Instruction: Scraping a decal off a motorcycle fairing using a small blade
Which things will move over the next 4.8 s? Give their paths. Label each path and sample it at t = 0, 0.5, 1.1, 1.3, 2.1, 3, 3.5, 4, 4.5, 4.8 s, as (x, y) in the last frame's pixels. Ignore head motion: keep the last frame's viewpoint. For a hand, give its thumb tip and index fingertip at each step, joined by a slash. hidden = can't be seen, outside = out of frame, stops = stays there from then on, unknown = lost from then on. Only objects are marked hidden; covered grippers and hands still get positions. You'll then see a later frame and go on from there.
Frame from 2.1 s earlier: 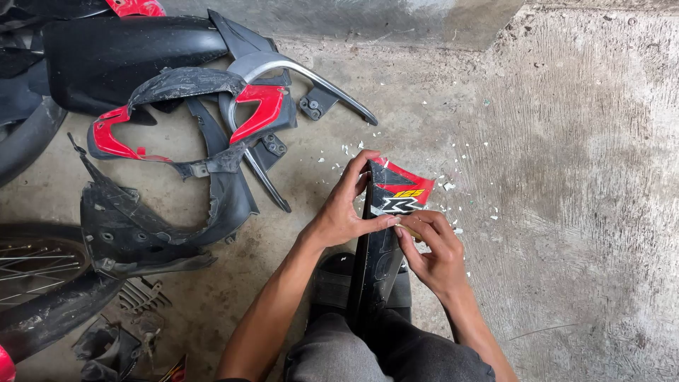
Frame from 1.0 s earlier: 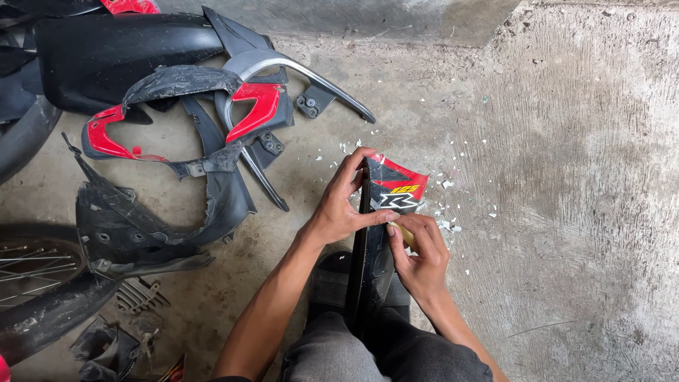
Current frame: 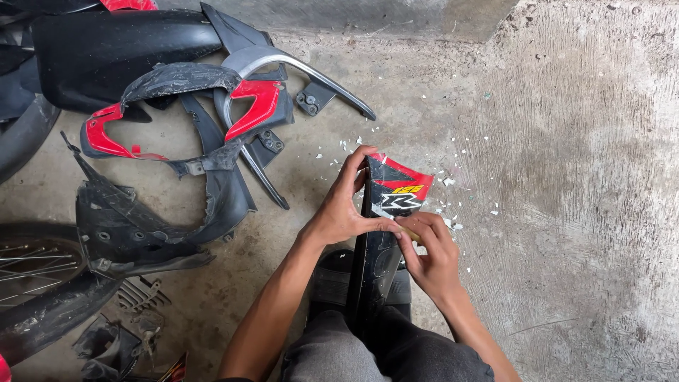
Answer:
yellow utility knife: (411, 233) (412, 226) (426, 225) (435, 215) (413, 233) (414, 228) (411, 232) (408, 236) (414, 229) (413, 232)
left hand: (400, 231)/(375, 149) (399, 222)/(376, 150) (397, 218)/(375, 151) (388, 197)/(375, 150) (394, 229)/(388, 149) (396, 224)/(390, 151) stops
right hand: (398, 228)/(398, 222) (402, 223)/(398, 217) (441, 216)/(428, 206) (438, 217)/(438, 200) (409, 234)/(405, 228) (412, 228)/(405, 224) (409, 229)/(403, 225) (404, 232)/(399, 226) (411, 223)/(403, 221) (408, 227)/(402, 223)

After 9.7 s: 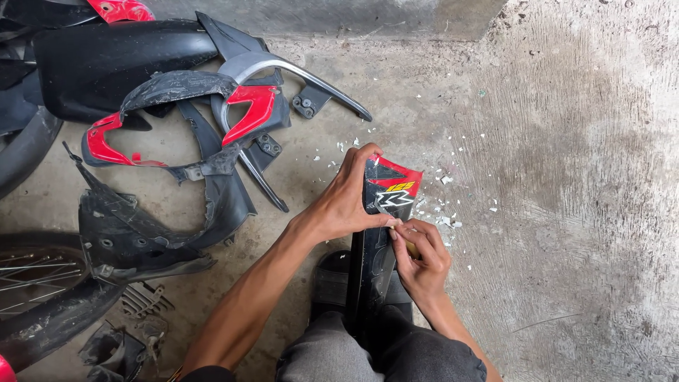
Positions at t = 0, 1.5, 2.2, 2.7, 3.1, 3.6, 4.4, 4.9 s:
yellow utility knife: (405, 241) (432, 210) (437, 256) (414, 231) (409, 236) (412, 236) (409, 231) (410, 226)
left hand: (390, 222)/(382, 149) (391, 203)/(386, 154) (363, 208)/(377, 149) (383, 204)/(381, 149) (389, 219)/(383, 152) (392, 220)/(374, 141) (392, 215)/(374, 158) (395, 210)/(371, 165)
right hand: (395, 232)/(396, 226) (436, 212)/(432, 201) (443, 230)/(426, 232) (411, 241)/(415, 224) (399, 234)/(398, 228) (401, 231)/(400, 224) (400, 225)/(397, 221) (402, 223)/(397, 218)

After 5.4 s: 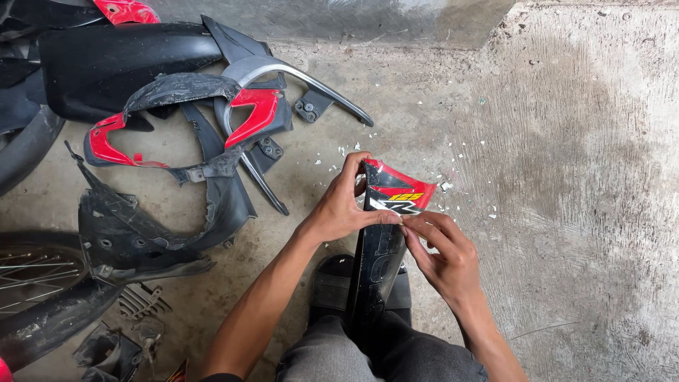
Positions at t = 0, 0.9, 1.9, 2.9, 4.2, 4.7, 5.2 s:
yellow utility knife: (414, 229) (413, 228) (414, 232) (414, 236) (410, 238) (407, 241) (405, 243)
right hand: (406, 226)/(402, 221) (407, 225)/(402, 219) (404, 226)/(401, 221) (404, 226)/(400, 223) (399, 228)/(397, 223) (396, 232)/(398, 225) (393, 231)/(396, 230)

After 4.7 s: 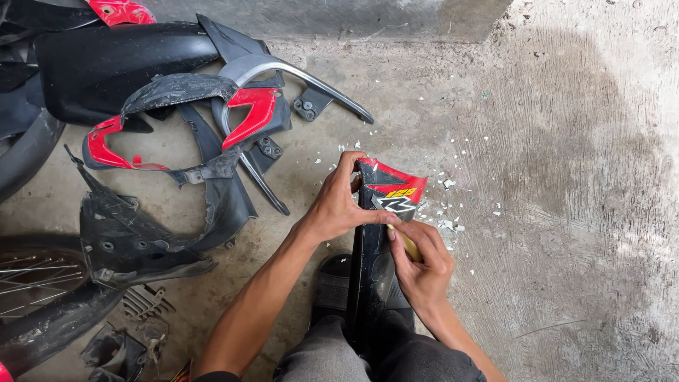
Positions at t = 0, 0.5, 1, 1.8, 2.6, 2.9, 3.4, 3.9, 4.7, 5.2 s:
black motorcycle fairing with red decal: (373, 242) (375, 240) (381, 240) (381, 243) (381, 243) (381, 244) (380, 244) (375, 245) (365, 246) (397, 241)
yellow utility knife: (404, 240) (402, 242) (419, 217) (414, 215) (415, 216) (416, 219) (433, 230) (420, 253) (421, 227) (435, 203)
left hand: (396, 221)/(368, 165) (397, 220)/(368, 164) (400, 229)/(374, 162) (402, 221)/(381, 161) (403, 222)/(382, 162) (403, 222)/(381, 161) (400, 209)/(374, 154) (360, 162)/(361, 168) (277, 166)/(320, 169) (287, 176)/(321, 175)
right hand: (393, 231)/(395, 224) (390, 230)/(393, 229) (419, 218)/(424, 214) (409, 217)/(404, 216) (412, 217)/(409, 220) (409, 219)/(407, 222) (453, 223)/(436, 217) (399, 252)/(403, 243) (404, 222)/(396, 214) (412, 202)/(408, 202)

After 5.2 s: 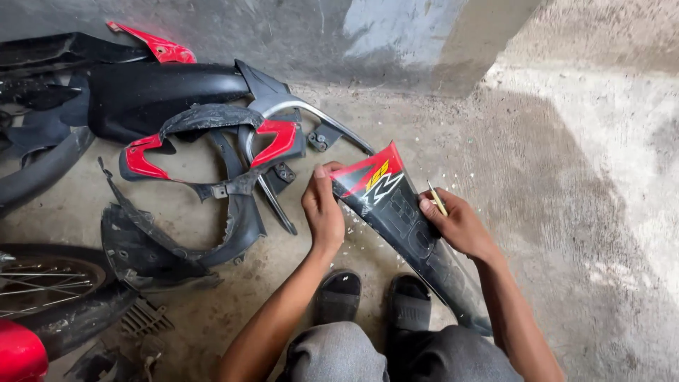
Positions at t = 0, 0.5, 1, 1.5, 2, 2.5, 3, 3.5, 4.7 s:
black motorcycle fairing with red decal: (408, 230) (407, 253) (405, 264) (406, 264) (413, 271) (423, 270) (422, 265) stops
yellow utility knife: (439, 203) (433, 228) (433, 242) (423, 243) (413, 247) (405, 242) (402, 240) (402, 248) (402, 241)
left hand: (321, 166)/(347, 169) (374, 252)/(361, 180) (368, 253)/(363, 201) (368, 259)/(354, 212) (372, 258)/(350, 230) (370, 258)/(346, 233) (384, 255)/(354, 225) (379, 250)/(357, 225) (377, 247)/(354, 230)
right hand: (420, 201)/(416, 203) (412, 227)/(411, 231) (415, 240)/(416, 237) (403, 244)/(409, 239) (401, 248)/(408, 255) (399, 246)/(400, 239) (394, 245)/(390, 232) (388, 252)/(382, 246) (384, 247)/(380, 247)

